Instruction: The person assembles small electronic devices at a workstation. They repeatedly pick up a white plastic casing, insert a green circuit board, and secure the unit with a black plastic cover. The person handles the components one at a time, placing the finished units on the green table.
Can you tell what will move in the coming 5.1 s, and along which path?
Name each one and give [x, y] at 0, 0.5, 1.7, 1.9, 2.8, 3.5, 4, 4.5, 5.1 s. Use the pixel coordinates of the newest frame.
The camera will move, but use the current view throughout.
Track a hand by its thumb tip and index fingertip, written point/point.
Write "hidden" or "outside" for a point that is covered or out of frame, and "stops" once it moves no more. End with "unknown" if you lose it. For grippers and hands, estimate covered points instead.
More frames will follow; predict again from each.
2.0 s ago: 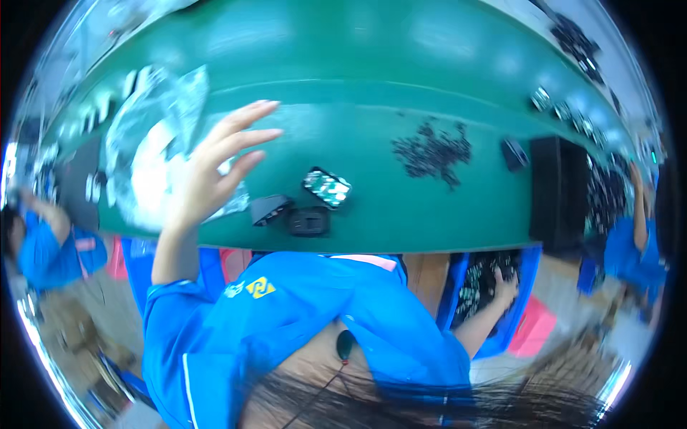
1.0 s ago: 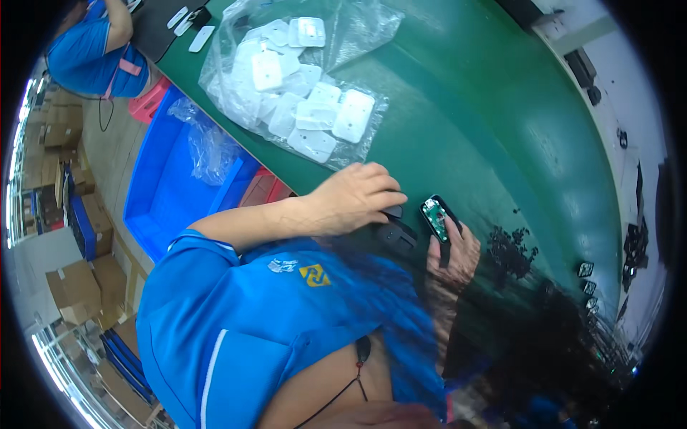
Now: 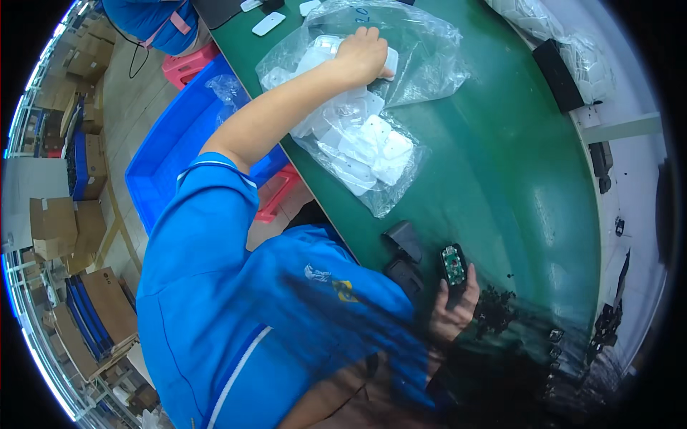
white plastic cover: [386, 61] [380, 76] [492, 222] [494, 226] [495, 228] [493, 231] [486, 237] [467, 194] [470, 197]
black housing with green circuit board: hidden hidden hidden hidden hidden hidden [563, 313] [563, 313] [550, 290]
small black pin: hidden hidden [501, 245] [500, 242] [492, 227] [492, 230] [477, 207] [463, 188] [468, 196]
left hand: [383, 68]/[380, 48] [375, 91]/[380, 47] [485, 234]/[493, 231] [488, 236]/[489, 239] [481, 232]/[487, 225] [486, 229]/[486, 230] [481, 231]/[481, 232] [470, 173]/[476, 176] [501, 237]/[524, 221]
right hand: [443, 282]/[471, 266] [510, 321]/[523, 319] [497, 252]/[504, 251] [487, 244]/[497, 240] [489, 237]/[494, 239] [493, 242]/[506, 242] [485, 236]/[493, 243] [549, 274]/[549, 274] [535, 286]/[551, 292]

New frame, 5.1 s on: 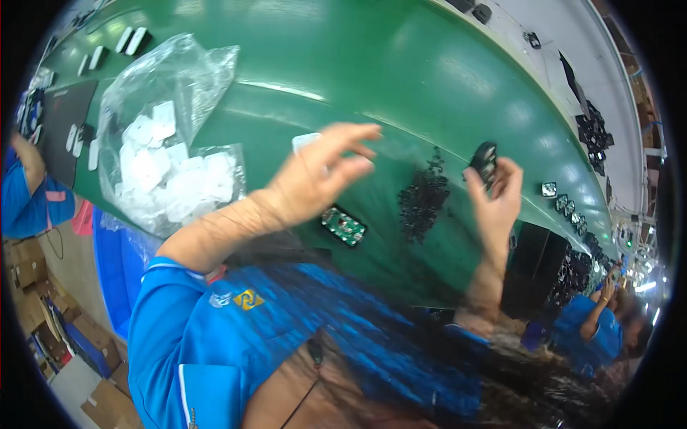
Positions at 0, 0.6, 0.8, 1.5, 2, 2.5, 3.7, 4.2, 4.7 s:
white plastic cover: [305, 145] [305, 145] [305, 145] [305, 145] [305, 145] [305, 145] [323, 139] [300, 159] [300, 156]
black housing with green circuit board: [484, 165] [299, 294] [291, 296] [261, 270] [246, 272] [270, 253] [372, 151] [316, 146] [319, 145]
small black pin: [304, 153] [288, 170] [288, 170] [288, 170] [288, 170] [288, 170] hidden hidden hidden
left hand: [361, 165]/[377, 128] [307, 232]/[330, 266] [307, 302]/[312, 232] [274, 287]/[288, 208] [265, 284]/[282, 207] [265, 268]/[298, 199] [317, 144]/[325, 123] [289, 146]/[312, 124] [295, 155]/[315, 132]
right hand: [468, 171]/[495, 162] [333, 283]/[331, 274] [324, 264]/[340, 262] [308, 245]/[315, 237] [294, 257]/[294, 256] [302, 244]/[311, 240] [389, 159]/[387, 133] [337, 151]/[327, 128] [335, 158]/[325, 138]

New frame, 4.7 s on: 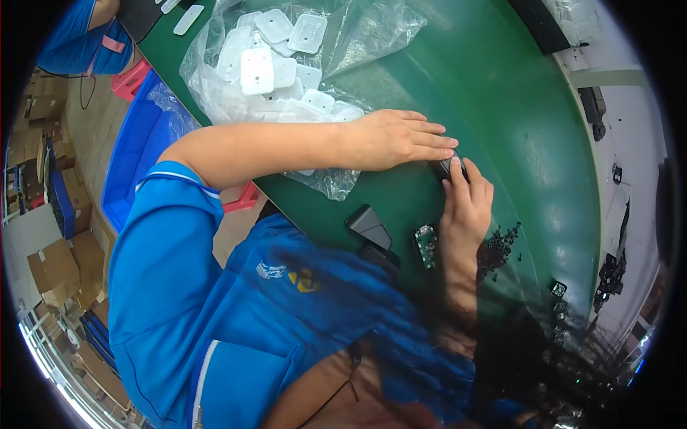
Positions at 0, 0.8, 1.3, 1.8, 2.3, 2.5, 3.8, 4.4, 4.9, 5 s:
white plastic cover: [439, 172] [504, 94] stops
black housing with green circuit board: [449, 167] [479, 123] [494, 98] stops
white plastic cover: [307, 32] [307, 32] [319, 24] [384, 103] [427, 191] [464, 212] [446, 208] [448, 227] [447, 220] [452, 220]
left hand: [417, 158]/[449, 152] [503, 89]/[483, 81] [320, 41]/[305, 18] [353, 107]/[390, 65] [407, 178]/[424, 177] [444, 211]/[455, 202] [425, 229]/[443, 224] [422, 227]/[452, 197] [421, 216]/[431, 209] [420, 218]/[435, 211]
right hand: [450, 184]/[455, 164] [524, 202]/[524, 191] [528, 263]/[531, 253] [523, 237]/[528, 233] [526, 235]/[528, 231] [520, 237]/[529, 229] [447, 230]/[449, 230] [450, 234]/[451, 234] [437, 226]/[445, 229] [441, 224]/[448, 228]

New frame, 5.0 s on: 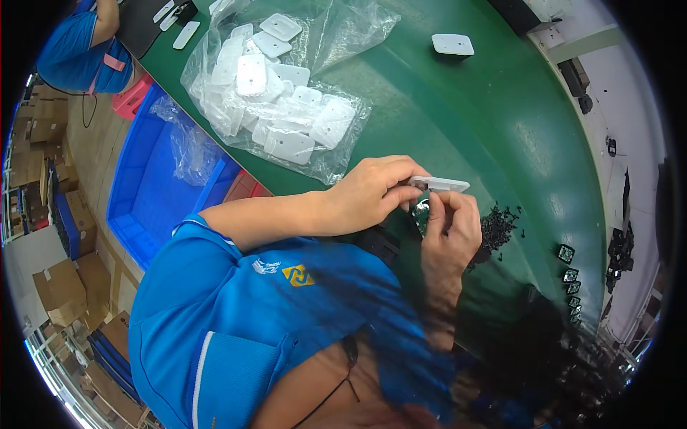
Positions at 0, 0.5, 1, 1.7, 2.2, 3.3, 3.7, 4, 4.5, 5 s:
white plastic cover: [439, 183] [444, 183] [446, 195] [416, 144] [429, 152] stops
black housing with green circuit board: [565, 253] [565, 253] [565, 253] [563, 249] [511, 257] [509, 271] [502, 272] [513, 269] [507, 247] [497, 266]
small black pin: [427, 190] [440, 188] [437, 194] [416, 139] [428, 146] stops
left hand: [411, 192]/[425, 184] [425, 190]/[429, 184] [426, 192]/[433, 186] [407, 116]/[423, 114] [506, 221]/[496, 236] [495, 260]/[509, 237] [495, 262]/[506, 241] [493, 276]/[516, 228] [491, 248]/[509, 209] [467, 281]/[508, 240]
right hand: [433, 196]/[440, 198] [441, 196]/[456, 197] [440, 199]/[449, 200] [553, 255]/[571, 249] [498, 267]/[535, 249] [495, 267]/[506, 267] [497, 271]/[508, 273] [504, 259]/[517, 265] [498, 239]/[508, 239] [490, 255]/[504, 242]

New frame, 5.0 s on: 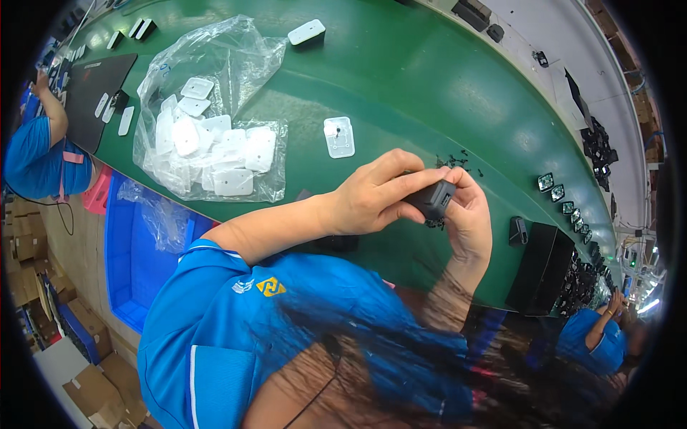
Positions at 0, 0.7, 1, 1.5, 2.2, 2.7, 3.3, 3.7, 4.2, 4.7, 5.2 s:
white plastic cover: [339, 137] [340, 132] [352, 117] [336, 132] [340, 127] [383, 89] [351, 51] stops
black housing with green circuit board: [432, 197] [425, 133] [403, 127] [333, 118] [340, 118] [385, 99] [354, 63] stops
white plastic cover: [198, 88] [198, 88] [198, 88] [198, 88] [198, 88] [198, 88] [198, 88] [198, 88] [205, 86] [245, 90] [385, 167]
small black pin: hidden hidden hidden hidden hidden hidden hidden hidden hidden [410, 152] [389, 171]
left hand: [422, 229]/[441, 175] [362, 149]/[334, 120] [347, 142]/[347, 118] [331, 131]/[352, 103] [332, 148]/[351, 120] [372, 85]/[367, 82] [359, 48]/[344, 43] [242, 114]/[248, 109] [197, 86]/[191, 76] [232, 92]/[231, 68] [380, 175]/[393, 165]
right hand: [435, 197]/[445, 181] [451, 139]/[440, 126] [422, 138]/[429, 118] [375, 137]/[372, 112] [364, 145]/[359, 120] [417, 94]/[414, 93] [444, 161]/[449, 155] [447, 158]/[450, 157] [459, 150]/[461, 149] [421, 160]/[423, 159] [394, 181]/[399, 175]

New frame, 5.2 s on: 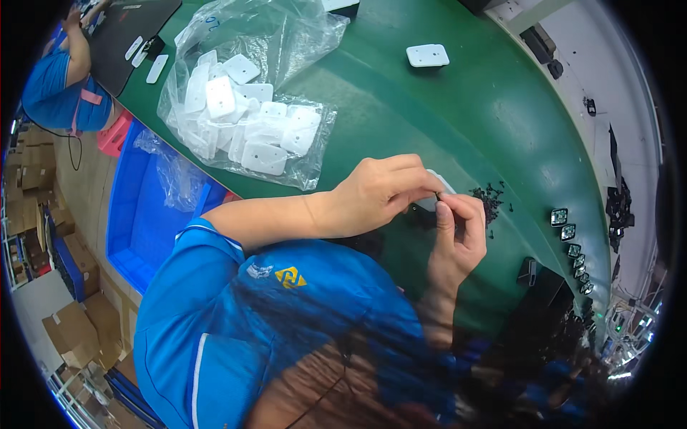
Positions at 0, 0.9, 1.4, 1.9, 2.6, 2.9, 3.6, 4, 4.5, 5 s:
white plastic cover: [435, 189] [440, 187] [436, 187] [429, 192] [412, 155] [384, 134] [390, 139] stops
black housing with green circuit board: [559, 217] [559, 217] [559, 217] [559, 217] [559, 217] [556, 214] [452, 195] [436, 222] [437, 205] [438, 216]
small black pin: [439, 196] [432, 190] hidden hidden hidden [381, 129] [388, 135] stops
left hand: [424, 193]/[442, 189] [419, 192]/[427, 187] [426, 192]/[424, 188] [421, 194]/[418, 194] [394, 135]/[397, 129] [372, 111]/[372, 110] [448, 178]/[455, 181] [430, 221]/[440, 202] [430, 219]/[441, 179] [424, 254]/[452, 184]
right hand: [437, 203]/[443, 199] [432, 195]/[438, 202] [435, 196]/[450, 186] [429, 195]/[439, 192] [446, 181]/[455, 165] [561, 218]/[568, 202] [436, 225]/[481, 190] [441, 226]/[455, 219] [439, 205]/[453, 201] [447, 214]/[452, 209]

